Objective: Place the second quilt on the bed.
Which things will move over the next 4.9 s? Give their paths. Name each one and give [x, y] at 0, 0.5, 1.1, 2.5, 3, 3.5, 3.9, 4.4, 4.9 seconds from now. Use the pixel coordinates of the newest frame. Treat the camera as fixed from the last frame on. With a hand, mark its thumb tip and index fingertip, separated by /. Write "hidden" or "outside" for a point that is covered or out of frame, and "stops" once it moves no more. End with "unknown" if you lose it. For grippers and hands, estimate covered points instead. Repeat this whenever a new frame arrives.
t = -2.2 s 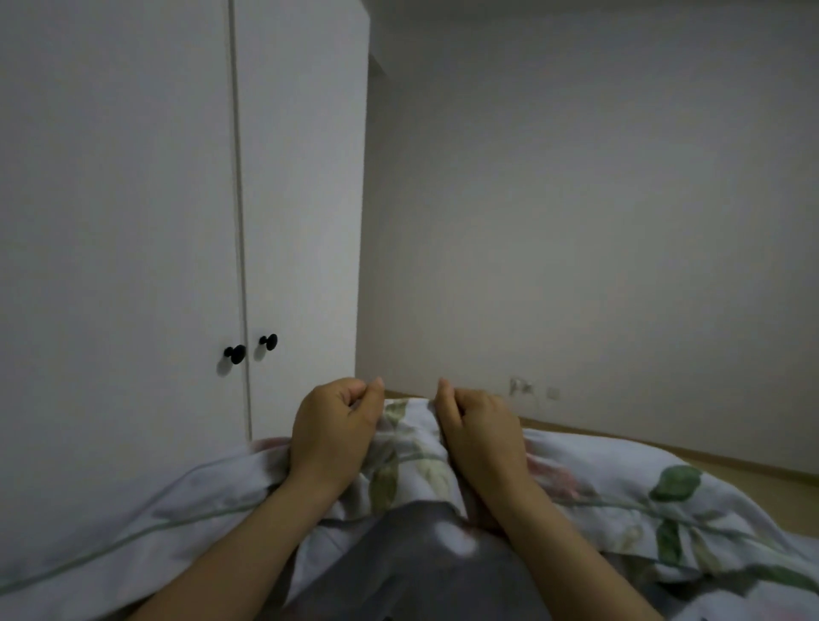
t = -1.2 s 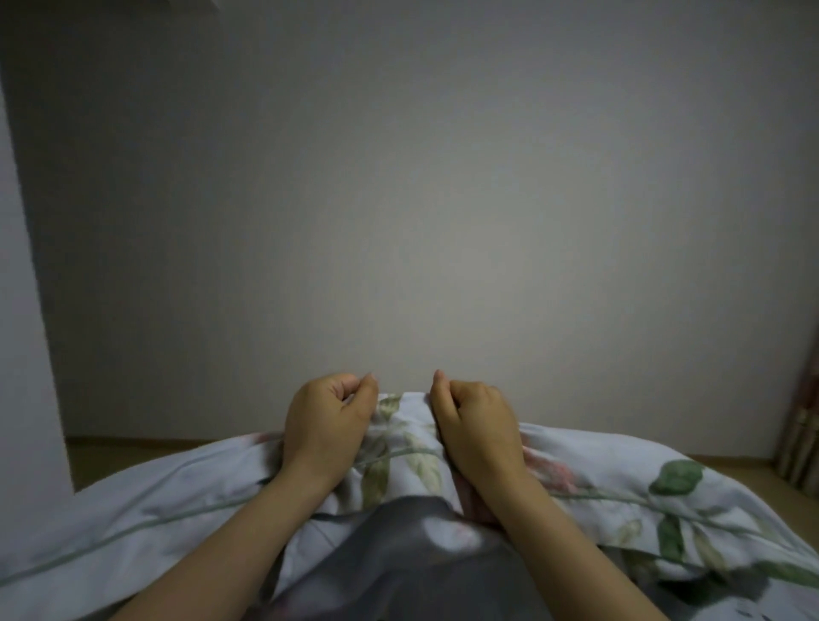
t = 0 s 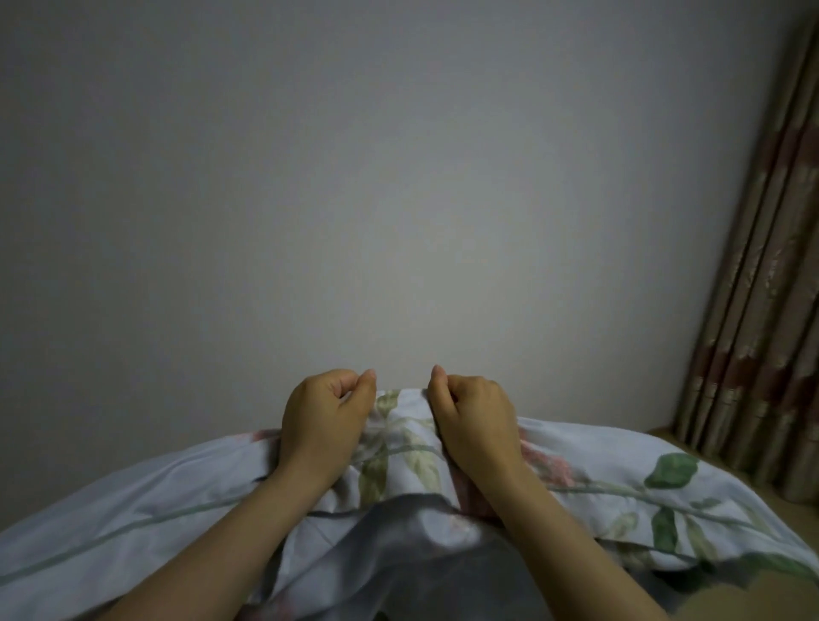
white floral pillow: [403, 503] [419, 396] [546, 354] [714, 318] [757, 313] outside outside outside outside
left hand: [370, 367]/[342, 413] [416, 316]/[395, 340] [550, 298]/[530, 312] [723, 282]/[708, 294] [773, 282]/[756, 291] outside outside outside outside
right hand: [434, 365]/[450, 418] [456, 324]/[458, 357] [585, 304]/[583, 331] [752, 288]/[748, 302] [799, 287]/[792, 300] outside outside outside outside

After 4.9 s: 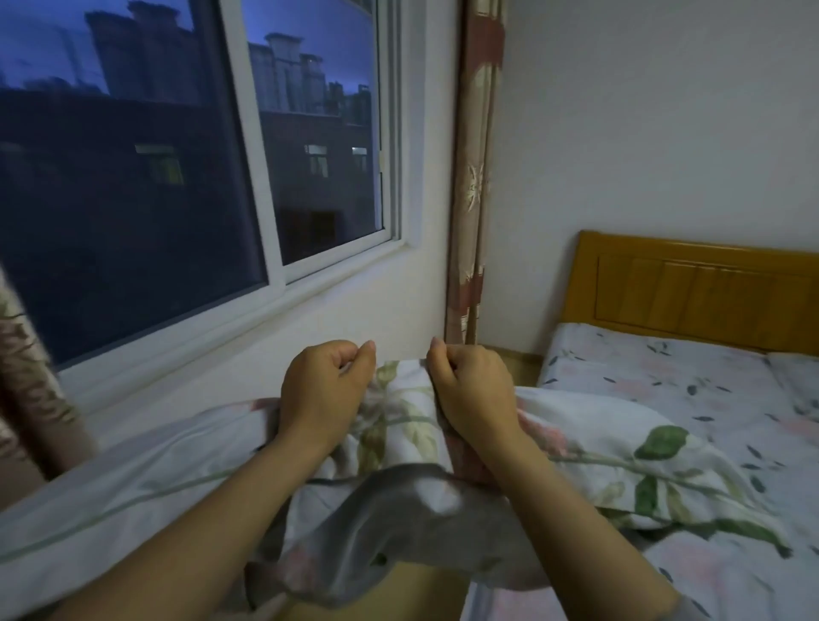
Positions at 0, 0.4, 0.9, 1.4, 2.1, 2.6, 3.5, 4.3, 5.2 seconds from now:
white floral pillow: [401, 476] [399, 397] [409, 332] [465, 289] [497, 259] [522, 251] [562, 250] [606, 269] [626, 296]
left hand: [370, 339]/[340, 386] [387, 302]/[366, 330] [408, 260]/[391, 279] [466, 232]/[453, 248] [500, 215]/[494, 228] [526, 212]/[520, 224] [576, 220]/[567, 225] [631, 243]/[620, 249] [663, 286]/[651, 283]
right hand: [435, 334]/[440, 381] [431, 301]/[432, 337] [439, 261]/[436, 289] [492, 233]/[490, 254] [519, 218]/[516, 233] [543, 214]/[539, 228] [588, 224]/[581, 232] [641, 248]/[630, 253] [662, 289]/[649, 289]

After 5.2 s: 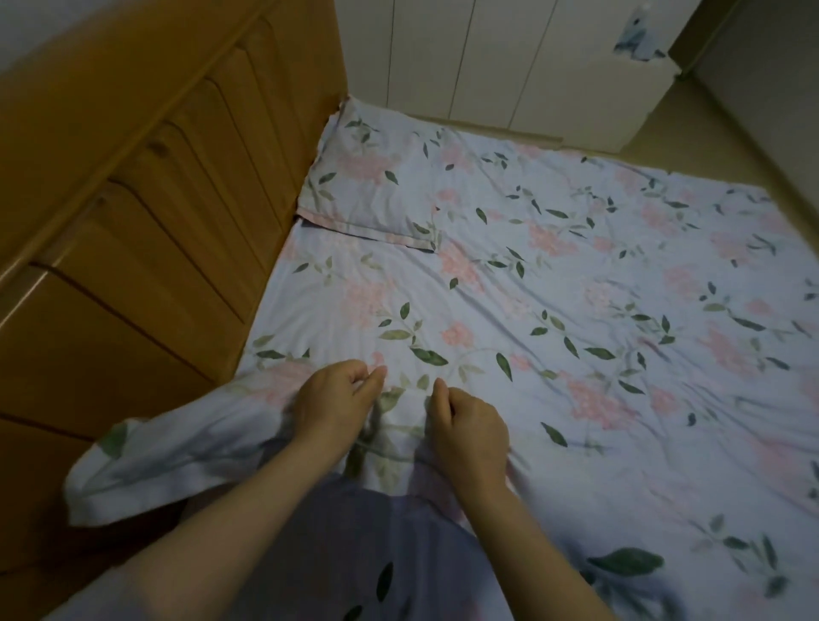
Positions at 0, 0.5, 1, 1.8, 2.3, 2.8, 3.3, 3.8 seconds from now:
white floral pillow: [390, 499] [355, 491] [339, 522] [319, 514] [314, 491] [287, 440] [290, 451] [303, 456]
left hand: [381, 363]/[351, 397] [334, 513]/[313, 540] [298, 607]/outside [323, 577]/[308, 589] [268, 486]/[248, 488] [245, 411]/[198, 386] [253, 470]/[229, 455] [265, 474]/[244, 479]
right hand: [438, 379]/[448, 427] [370, 525]/[381, 556] [372, 541]/[379, 532] [372, 498]/[390, 477] [367, 463]/[385, 457] [343, 428]/[389, 425] [326, 454]/[366, 445] [349, 440]/[382, 441]

